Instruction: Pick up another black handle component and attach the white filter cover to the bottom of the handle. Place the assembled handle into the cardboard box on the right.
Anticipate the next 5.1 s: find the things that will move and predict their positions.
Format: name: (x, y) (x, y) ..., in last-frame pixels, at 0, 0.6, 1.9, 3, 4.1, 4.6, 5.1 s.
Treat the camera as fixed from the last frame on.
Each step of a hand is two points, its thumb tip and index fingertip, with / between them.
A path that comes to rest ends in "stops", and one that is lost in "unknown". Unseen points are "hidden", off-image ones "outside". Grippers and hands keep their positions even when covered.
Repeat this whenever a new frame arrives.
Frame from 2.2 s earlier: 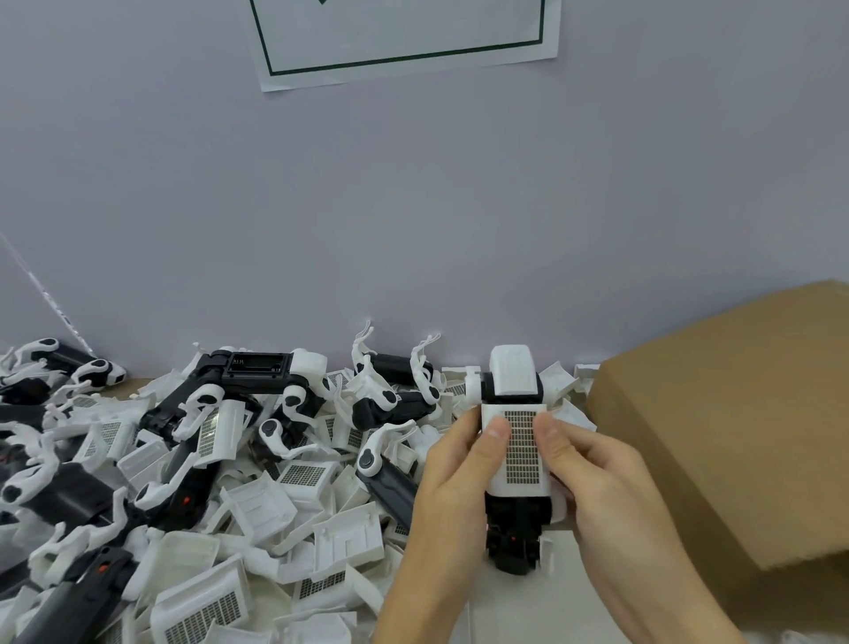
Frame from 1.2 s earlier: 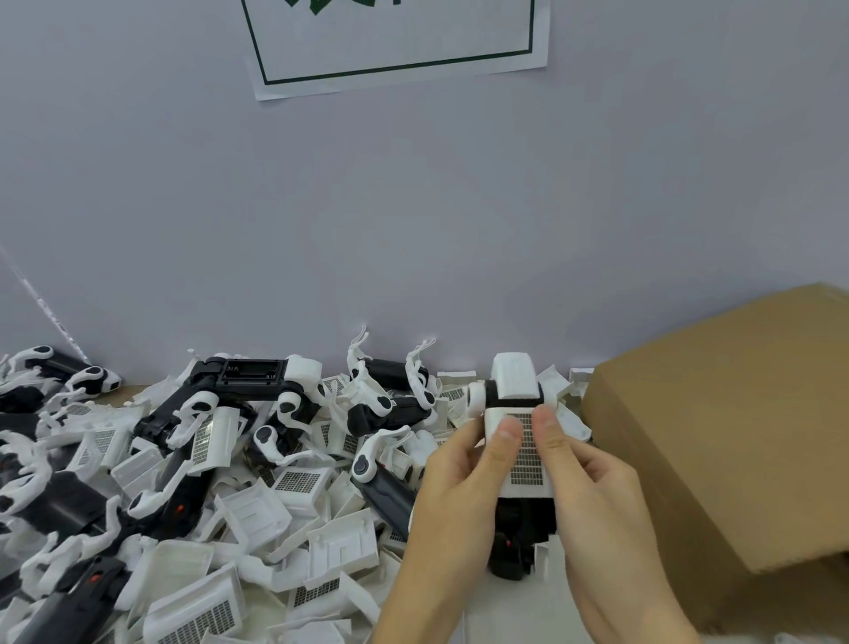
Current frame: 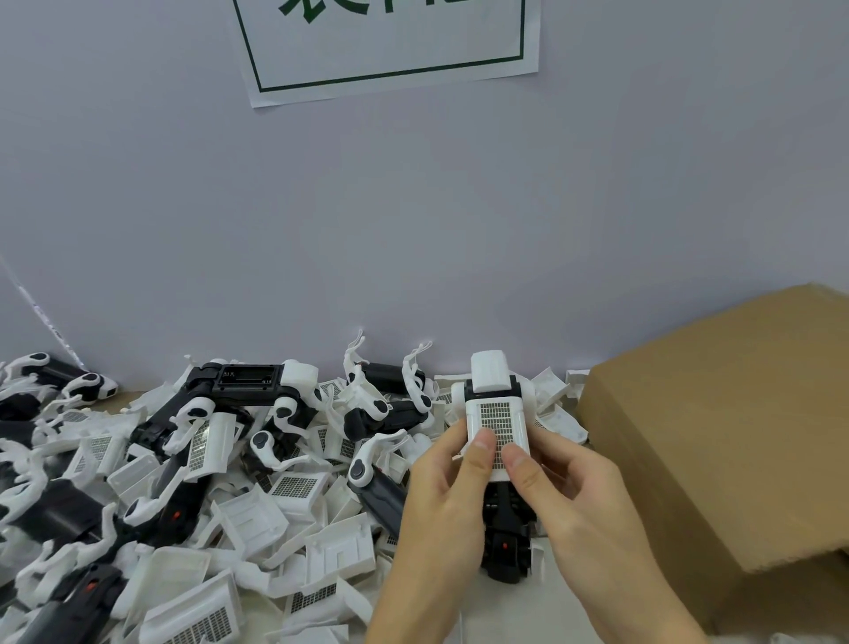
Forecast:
black and white robot dog toy: (497, 432) (481, 408) (524, 454) (510, 449) outside hidden hidden
black and white robot dog toy: (507, 542) (507, 542) (507, 542) (507, 542) (556, 516) (523, 500) (554, 474)
left hand: (497, 431)/(523, 411) (455, 411)/(499, 385) (514, 461)/(501, 405) (444, 406)/(441, 399) (557, 497)/(568, 486) (518, 536)/(513, 479) (551, 485)/(533, 444)
right hand: (501, 451)/(482, 420) (469, 476)/(505, 401) (578, 440)/(527, 444) (520, 498)/(519, 426) outside/(843, 295) (594, 472)/(574, 442) (596, 456)/(567, 436)

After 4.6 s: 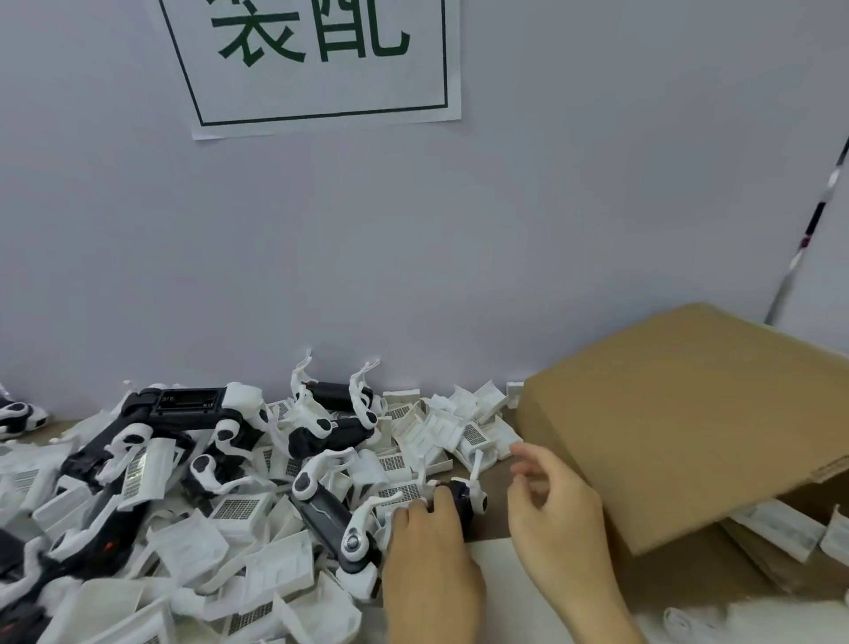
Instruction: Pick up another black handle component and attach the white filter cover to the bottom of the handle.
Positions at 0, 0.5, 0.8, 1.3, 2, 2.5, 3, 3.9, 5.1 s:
black and white robot dog toy: (451, 505) (471, 479) (469, 456) (434, 464) (399, 447) (447, 454) (476, 460) (375, 461) (381, 455)
left hand: (451, 540)/(448, 487) (476, 489)/(460, 452) (465, 472)/(480, 434) (450, 445)/(452, 437) (396, 427)/(408, 418) (449, 468)/(466, 441) (463, 487)/(491, 469) (374, 426)/(393, 433) (390, 442)/(421, 428)
right hand: (516, 475)/(498, 449) (519, 460)/(494, 444) (493, 442)/(470, 480) (456, 436)/(437, 442) (381, 505)/(393, 452) (450, 479)/(450, 404) (444, 457)/(473, 417) (421, 500)/(411, 472) (401, 500)/(384, 447)

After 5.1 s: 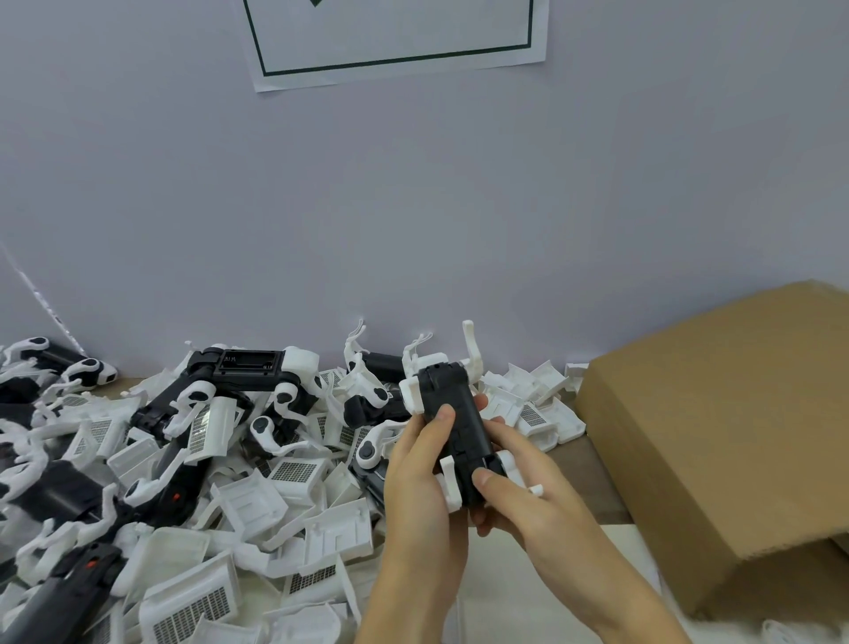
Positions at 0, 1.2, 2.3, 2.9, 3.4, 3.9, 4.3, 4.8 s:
black and white robot dog toy: (456, 428) (464, 429) (452, 405) (475, 416) (518, 415) (414, 413) (398, 410) (413, 413)
left hand: (462, 415)/(489, 403) (469, 414)/(488, 401) (460, 404)/(453, 386) (459, 380)/(477, 388) (508, 395)/(516, 404) (406, 390)/(449, 388) (369, 387)/(420, 374) (387, 390)/(438, 386)
right hand: (473, 477)/(457, 419) (477, 486)/(451, 428) (541, 428)/(525, 393) (492, 429)/(482, 411) (525, 411)/(495, 411) (539, 440)/(516, 434) (484, 465)/(464, 464) (496, 464)/(480, 455)

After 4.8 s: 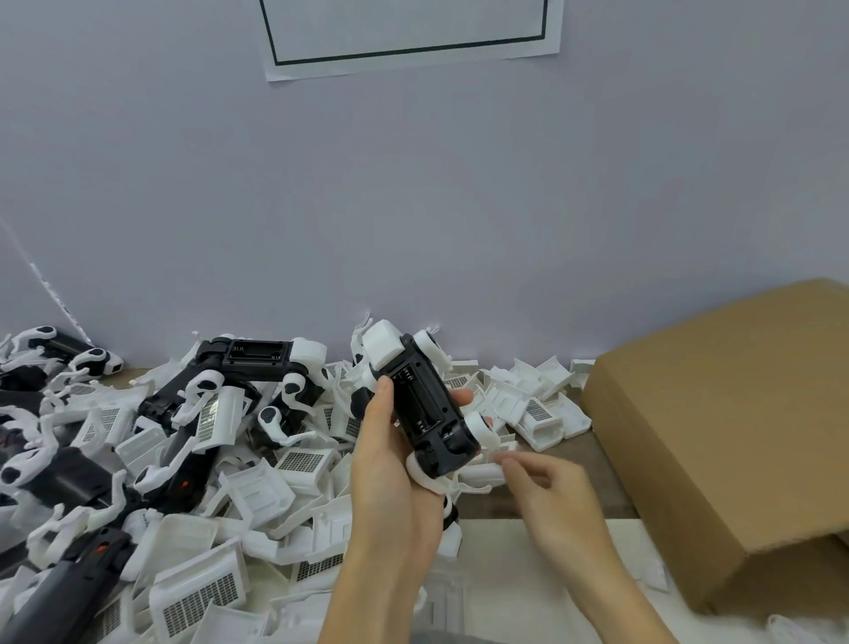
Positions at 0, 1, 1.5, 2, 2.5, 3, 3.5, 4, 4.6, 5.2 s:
black and white robot dog toy: (423, 404) (467, 414) (465, 407) (484, 402) (485, 401) (485, 414) (503, 426) (510, 434) (514, 428) (510, 425)
white cover with grille: (486, 469) (496, 379) (492, 401) (499, 398) (495, 404) (496, 418) (506, 429) (510, 434) (514, 427) (509, 418)
left hand: (398, 381)/(448, 377) (488, 406)/(485, 379) (487, 388)/(487, 373) (491, 396)/(500, 367) (477, 391)/(502, 375) (483, 393)/(507, 389) (490, 388)/(517, 398) (496, 391)/(535, 414) (506, 397)/(538, 416) (520, 421)/(532, 405)
right hand: (503, 456)/(487, 448) (514, 392)/(524, 351) (470, 423)/(488, 405) (478, 407)/(500, 401) (469, 410)/(494, 402) (465, 429)/(493, 428) (516, 394)/(479, 422) (513, 382)/(473, 409) (525, 394)/(482, 414) (523, 408)/(484, 410)

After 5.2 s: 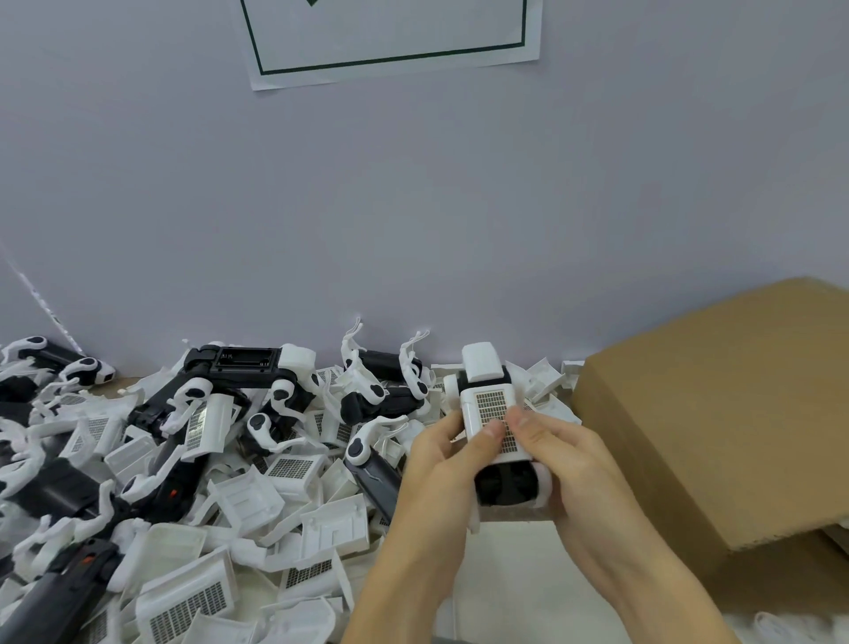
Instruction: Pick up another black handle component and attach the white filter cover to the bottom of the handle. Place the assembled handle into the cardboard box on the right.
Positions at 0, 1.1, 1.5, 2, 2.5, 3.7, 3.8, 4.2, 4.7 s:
black and white robot dog toy: (495, 428) (544, 389) (521, 424) (526, 413) (517, 441) (639, 330) (732, 287) hidden hidden
white cover with grille: (494, 421) (552, 373) (539, 405) (534, 403) hidden hidden hidden hidden hidden
black and white robot dog toy: (378, 483) (378, 483) (378, 483) (378, 483) (378, 483) (378, 483) (378, 483) (414, 509) (409, 493)
left hand: (504, 424)/(518, 408) (436, 382)/(455, 367) (474, 387)/(472, 358) (448, 421)/(470, 380) (509, 427)/(500, 371) (407, 431)/(409, 419) (414, 432)/(416, 422) (393, 431)/(398, 415) (369, 425)/(386, 411)
right hand: (507, 411)/(469, 413) (593, 393)/(566, 383) (583, 412)/(518, 404) (599, 426)/(553, 390) (525, 435)/(476, 436) (651, 354)/(629, 360) (748, 308)/(732, 304) (764, 302)/(740, 290) (385, 546)/(402, 491)

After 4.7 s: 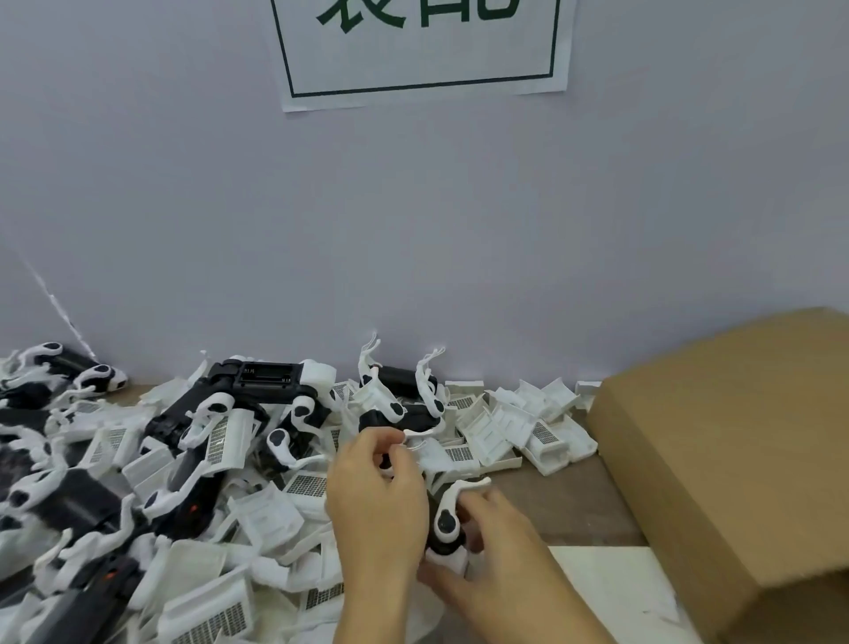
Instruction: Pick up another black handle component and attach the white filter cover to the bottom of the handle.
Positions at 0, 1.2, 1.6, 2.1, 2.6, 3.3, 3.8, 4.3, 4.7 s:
black and white robot dog toy: (435, 518) (437, 434) (469, 443) (494, 445) (556, 462) (427, 450) (444, 451) (471, 453) (464, 460)
left hand: (391, 445)/(409, 432) (411, 413)/(456, 422) (450, 421)/(478, 433) (504, 447)/(517, 439) (537, 496)/(572, 485) (399, 411)/(446, 417) (424, 416)/(465, 430) (432, 434)/(475, 431) (442, 426)/(493, 438)
right hand: (409, 571)/(422, 513) (476, 471)/(463, 447) (459, 506)/(490, 469) (500, 477)/(529, 406) (525, 444)/(553, 417) (519, 491)/(494, 470) (501, 451)/(465, 470) (482, 475)/(473, 458) (481, 510)/(459, 464)

